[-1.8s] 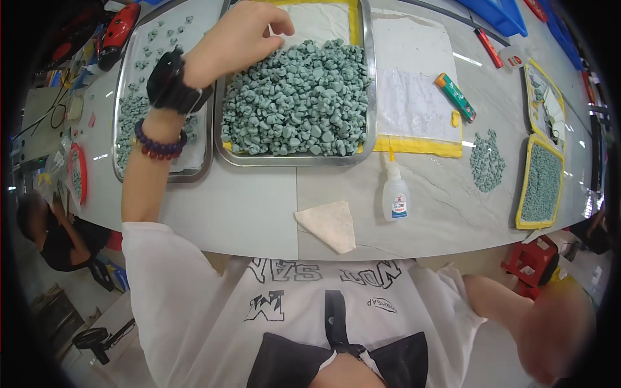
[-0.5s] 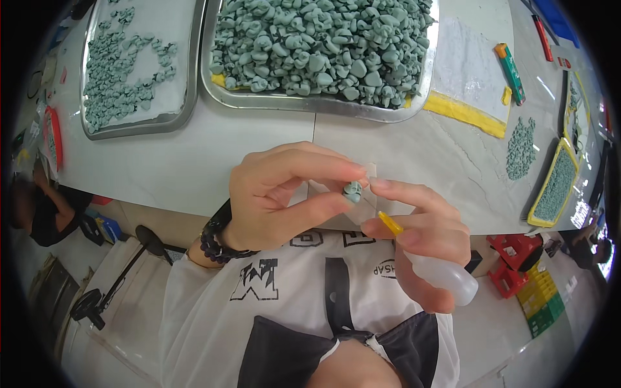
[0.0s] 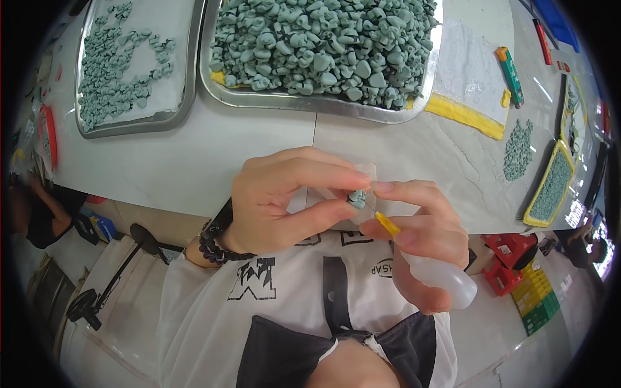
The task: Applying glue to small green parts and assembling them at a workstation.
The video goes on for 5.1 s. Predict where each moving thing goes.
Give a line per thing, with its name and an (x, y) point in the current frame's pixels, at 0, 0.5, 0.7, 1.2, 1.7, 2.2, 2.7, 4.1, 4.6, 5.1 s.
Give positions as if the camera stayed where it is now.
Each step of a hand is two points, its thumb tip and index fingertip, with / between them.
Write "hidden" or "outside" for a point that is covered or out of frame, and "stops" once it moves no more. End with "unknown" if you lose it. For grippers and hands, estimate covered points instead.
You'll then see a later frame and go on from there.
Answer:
white glue bottle with yellow nozzle: (439, 275) (439, 275) (438, 274) (430, 191) (430, 158) stops
small green molded part: (356, 199) (355, 195) (354, 196) (338, 196) (335, 188) (337, 189) (342, 192) (361, 212) (362, 209) (364, 205)
left hand: (341, 208)/(353, 178) (339, 210)/(351, 175) (339, 208)/(351, 174) (331, 208)/(343, 178) (326, 201)/(334, 169) (326, 201)/(337, 170) (331, 202)/(346, 173) (345, 222)/(373, 193) (346, 224)/(375, 191) (344, 215)/(367, 186)
right hand: (447, 318)/(399, 236) (445, 313)/(405, 237) (441, 311)/(403, 235) (420, 171)/(431, 154) (538, 144)/(543, 143) (532, 139)/(535, 137) (548, 148)/(553, 147) (379, 201)/(389, 204) (379, 192)/(390, 201) (375, 209)/(384, 203)

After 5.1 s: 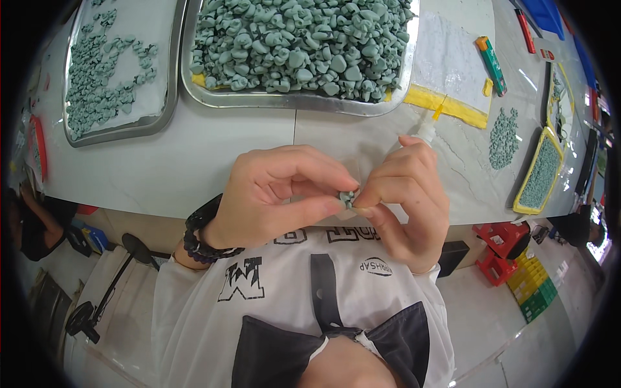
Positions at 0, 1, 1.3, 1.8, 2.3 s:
left hand: (328, 210)/(348, 179) (324, 212)/(339, 196) (325, 211)/(340, 195) (323, 207)/(332, 197) (322, 208)/(338, 188)

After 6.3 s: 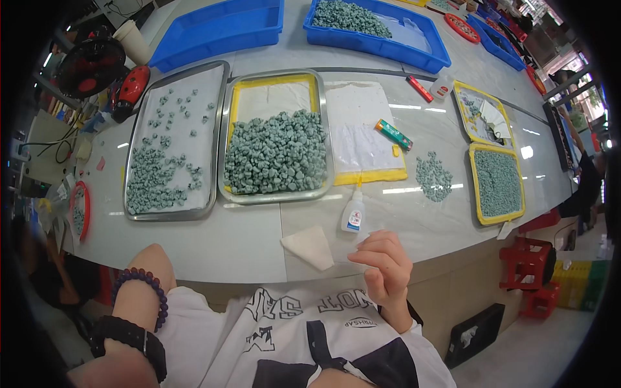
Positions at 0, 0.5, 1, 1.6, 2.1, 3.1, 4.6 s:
white glue bottle with yellow nozzle: (353, 212) (353, 212) (353, 212) (365, 235) (380, 237) (336, 233) (347, 241)
small green molded part: hidden hidden hidden hidden (252, 117) (302, 228) (301, 228)
right hand: (360, 270)/(354, 255) (353, 281)/(346, 269) (378, 263)/(393, 234) (345, 247)/(363, 217) (359, 245)/(380, 221) (360, 270)/(320, 232) (352, 256)/(325, 237)

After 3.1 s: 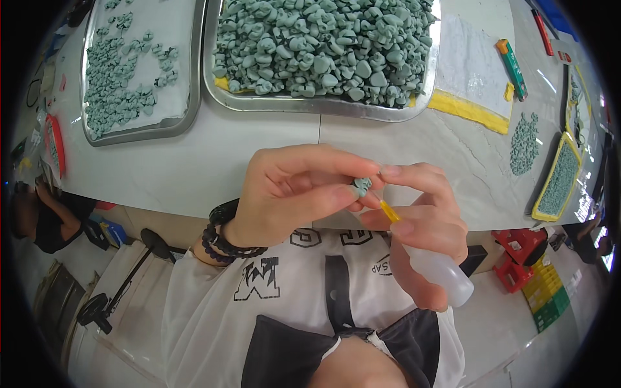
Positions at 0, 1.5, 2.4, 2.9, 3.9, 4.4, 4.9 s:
white glue bottle with yellow nozzle: (438, 269) (441, 268) (441, 153) stops
small green molded part: (361, 186) (360, 186) (343, 188) (347, 190) (373, 226) stops
left hand: (337, 193)/(365, 166) (335, 197)/(358, 166) (330, 199)/(340, 171) (333, 200)/(346, 171) (357, 229)/(387, 186) stops
right hand: (440, 324)/(401, 228) (441, 304)/(401, 224) (533, 139)/(540, 137) (526, 125)/(530, 121) (399, 195)/(408, 190) (398, 194)/(409, 191) (397, 206)/(409, 188)

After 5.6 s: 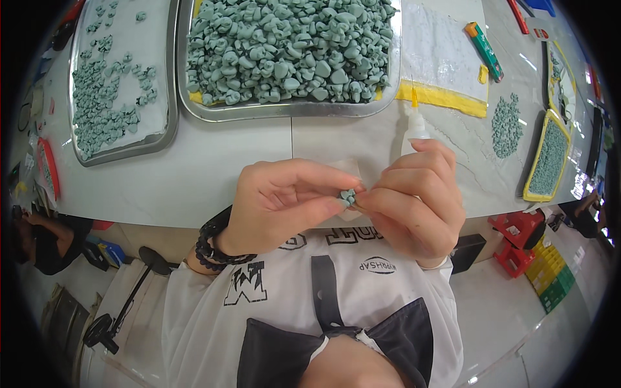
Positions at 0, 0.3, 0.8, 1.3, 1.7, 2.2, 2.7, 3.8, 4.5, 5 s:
white glue bottle with yellow nozzle: (415, 139) (415, 139) (415, 139) (415, 139) (415, 139) (415, 139) (404, 155) (399, 257) stops
small green molded part: (347, 197) (346, 196) (343, 198) (337, 196) (215, 176) hidden hidden hidden hidden hidden
small green molded part: hidden hidden hidden hidden hidden hidden (301, 205) (326, 179) stops
left hand: (329, 208)/(349, 183) (326, 201)/(350, 181) (323, 201)/(341, 189) (320, 200)/(334, 189) (212, 181)/(204, 155) outside (281, 219)/(293, 207) (312, 194)/(321, 165) (314, 197)/(323, 166) (315, 195)/(327, 163)
right hand: (366, 206)/(374, 192) (366, 210)/(368, 194) (360, 202)/(366, 192) (358, 196)/(358, 192) (382, 224)/(395, 219) (421, 220)/(430, 210) (384, 177)/(409, 125) (400, 299)/(361, 219) (398, 293)/(358, 218) (405, 291)/(360, 219)

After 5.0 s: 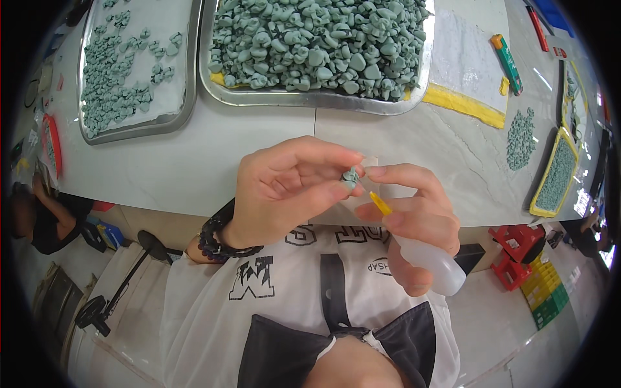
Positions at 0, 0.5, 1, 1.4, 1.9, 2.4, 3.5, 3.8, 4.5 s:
white glue bottle with yellow nozzle: (428, 259) (429, 255) (446, 166) (442, 154) stops
small green molded part: (350, 178) (341, 177) (333, 176) (333, 176) (344, 194) (356, 211) (356, 195) (352, 189) hidden
right hand: (423, 294)/(382, 218) (422, 283)/(395, 218) (443, 158)/(449, 138) (541, 138)/(545, 135) (391, 233)/(395, 228) (376, 205)/(382, 200) (374, 219)/(380, 198) (372, 206)/(374, 194) (364, 191)/(368, 181)

